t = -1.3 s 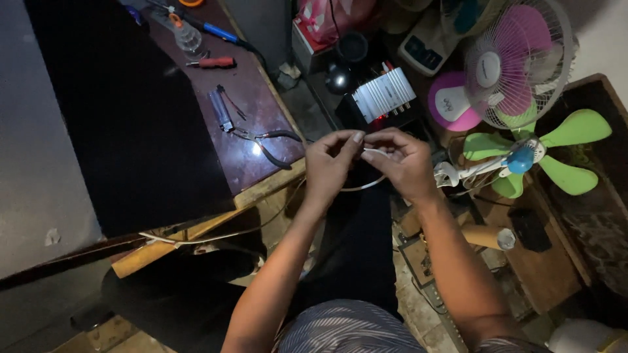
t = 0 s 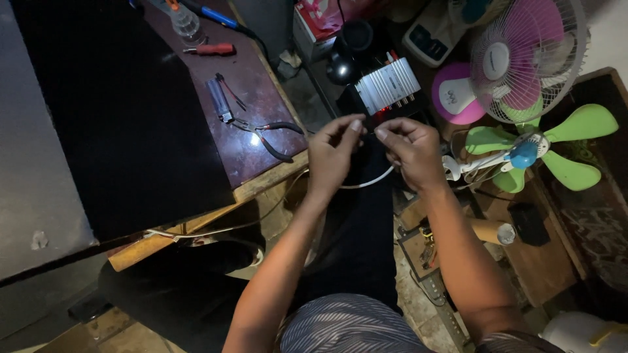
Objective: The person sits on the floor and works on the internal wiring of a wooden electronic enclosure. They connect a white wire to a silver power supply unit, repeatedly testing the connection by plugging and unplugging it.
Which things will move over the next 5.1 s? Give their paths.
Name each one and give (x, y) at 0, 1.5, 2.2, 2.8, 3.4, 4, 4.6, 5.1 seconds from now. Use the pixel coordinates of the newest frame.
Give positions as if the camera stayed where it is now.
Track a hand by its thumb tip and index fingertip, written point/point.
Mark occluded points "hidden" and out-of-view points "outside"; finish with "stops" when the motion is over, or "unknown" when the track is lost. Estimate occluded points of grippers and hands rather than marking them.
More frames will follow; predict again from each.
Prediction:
white wire: (353, 186) (343, 189) (345, 167) (345, 121) (345, 122) (344, 123) (329, 139) (324, 176)
left hand: (358, 123)/(364, 116) (359, 130)/(361, 124) (334, 155)/(334, 148) (292, 223)/(298, 219) (288, 223)/(290, 220) (288, 223)/(289, 221) (325, 173)/(325, 164) (316, 144)/(311, 137)
right hand: (379, 131)/(379, 127) (366, 130)/(366, 128) (384, 91)/(383, 93) (404, 52)/(402, 54) (390, 55)/(389, 58) (388, 53)/(389, 55) (371, 78)/(371, 76) (331, 133)/(330, 131)

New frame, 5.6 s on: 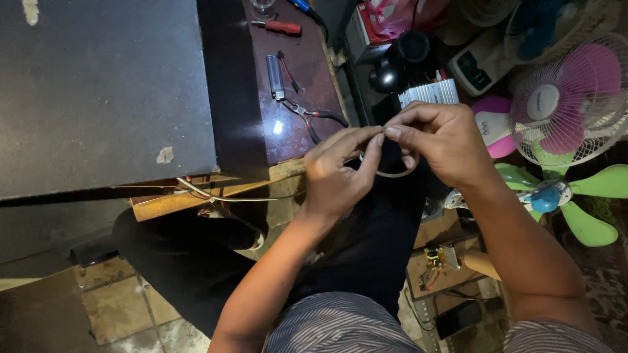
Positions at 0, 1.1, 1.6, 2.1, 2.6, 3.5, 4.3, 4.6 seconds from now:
white wire: (381, 175) (372, 127) (381, 119) stops
left hand: (385, 135)/(388, 130) (355, 189)/(359, 185) (300, 219)/(294, 215) (300, 213)/(295, 210) stops
right hand: (391, 130)/(389, 129) (447, 67)/(447, 67) (446, 68)/(444, 69) (443, 70)/(440, 74) stops

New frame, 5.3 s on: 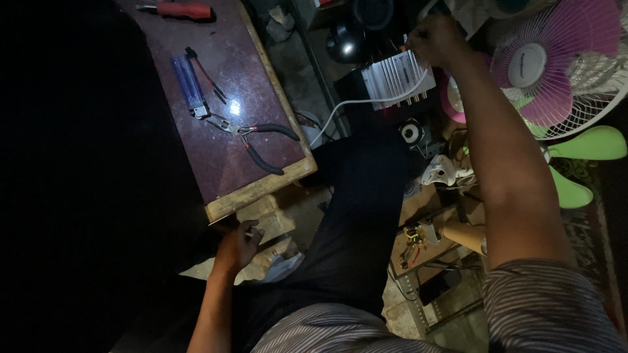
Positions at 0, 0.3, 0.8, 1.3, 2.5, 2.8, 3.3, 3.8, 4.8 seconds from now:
white wire: (342, 103) (342, 103) (342, 103) (342, 102) outside outside outside outside outside
left hand: (262, 231)/(257, 223) (262, 230)/(257, 222) (262, 230)/(257, 222) (261, 229)/(257, 222) outside outside outside outside outside
right hand: (408, 39)/(410, 42) (409, 39)/(409, 41) (405, 38)/(407, 41) (411, 38)/(410, 40) (254, 334)/(256, 321) (249, 352)/(247, 336) (248, 348)/(240, 334) (232, 345)/(228, 321) (229, 345)/(231, 324)

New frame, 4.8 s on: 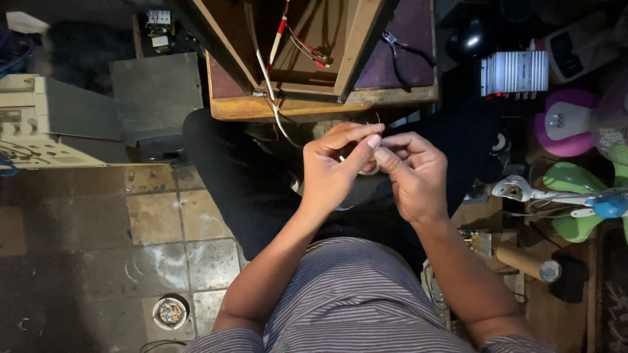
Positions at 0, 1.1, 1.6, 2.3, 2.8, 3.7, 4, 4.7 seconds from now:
white wire: (363, 173) (366, 160) (367, 158) (364, 157) (362, 166) (368, 167) (372, 170) (365, 171)
left hand: (377, 138)/(377, 126) (370, 138)/(368, 128) (366, 138)/(367, 134) (365, 137)/(363, 134) (362, 135)/(362, 120) (378, 139)/(380, 130) (378, 141)/(378, 136) (375, 144)/(382, 139)
right hand: (375, 147)/(377, 138) (375, 139)/(379, 123) (374, 139)/(374, 133) (371, 142)/(371, 136) (382, 140)/(381, 135) (384, 138)/(383, 135) (386, 141)/(385, 134) (387, 151)/(386, 146)

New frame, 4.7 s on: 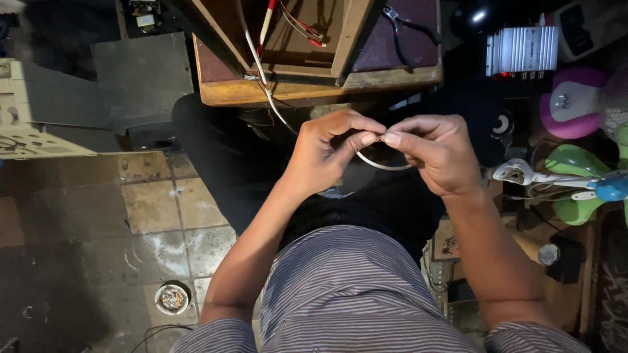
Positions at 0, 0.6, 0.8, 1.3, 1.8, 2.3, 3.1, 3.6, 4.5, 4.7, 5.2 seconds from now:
white wire: (365, 160) (363, 158) (362, 159) (359, 160) (360, 160) (359, 162) (360, 156) (359, 157) (369, 148) (371, 147) (381, 146)
left hand: (376, 132)/(383, 127) (374, 134)/(380, 131) (376, 134)/(380, 132) (372, 130)/(377, 123) (370, 131)/(378, 128) (373, 134)/(375, 136) (372, 133)/(368, 124) (360, 131)/(361, 128) (373, 124)/(372, 116) (368, 121)/(367, 117) (367, 120)/(370, 117)
right hand: (388, 139)/(387, 133) (385, 140)/(383, 134) (383, 140)/(379, 134) (377, 139)/(373, 133) (378, 141)/(374, 135) (375, 142)/(370, 135) (379, 122)/(376, 127) (379, 127)/(375, 127) (379, 119)/(377, 119) (379, 119)/(376, 119) (382, 117)/(379, 115)

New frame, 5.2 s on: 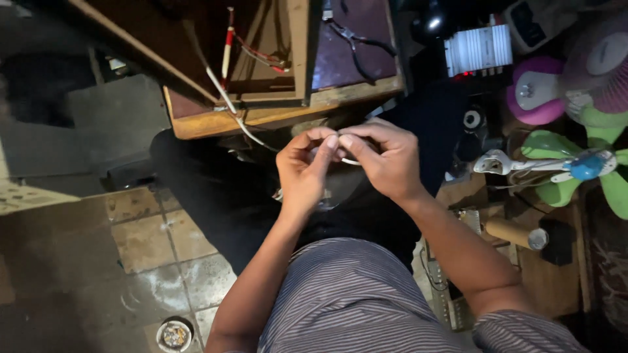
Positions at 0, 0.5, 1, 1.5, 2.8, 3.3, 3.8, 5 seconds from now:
white wire: (347, 161) (359, 154) (372, 152) (370, 152) (380, 141) (411, 123) (390, 128) (416, 86)
left hand: (332, 138)/(335, 135) (348, 129)/(349, 127) (382, 121)/(376, 107) (382, 118)/(382, 111) (382, 114)/(380, 101) (399, 138)/(402, 115) (475, 100)/(486, 82) (485, 59)/(492, 61)
right hand: (343, 135)/(340, 133) (360, 124)/(356, 122) (390, 112)/(386, 111) (389, 115)/(384, 114) (399, 104)/(398, 99) (498, 48)/(494, 47) outside (490, 18)/(490, 19)

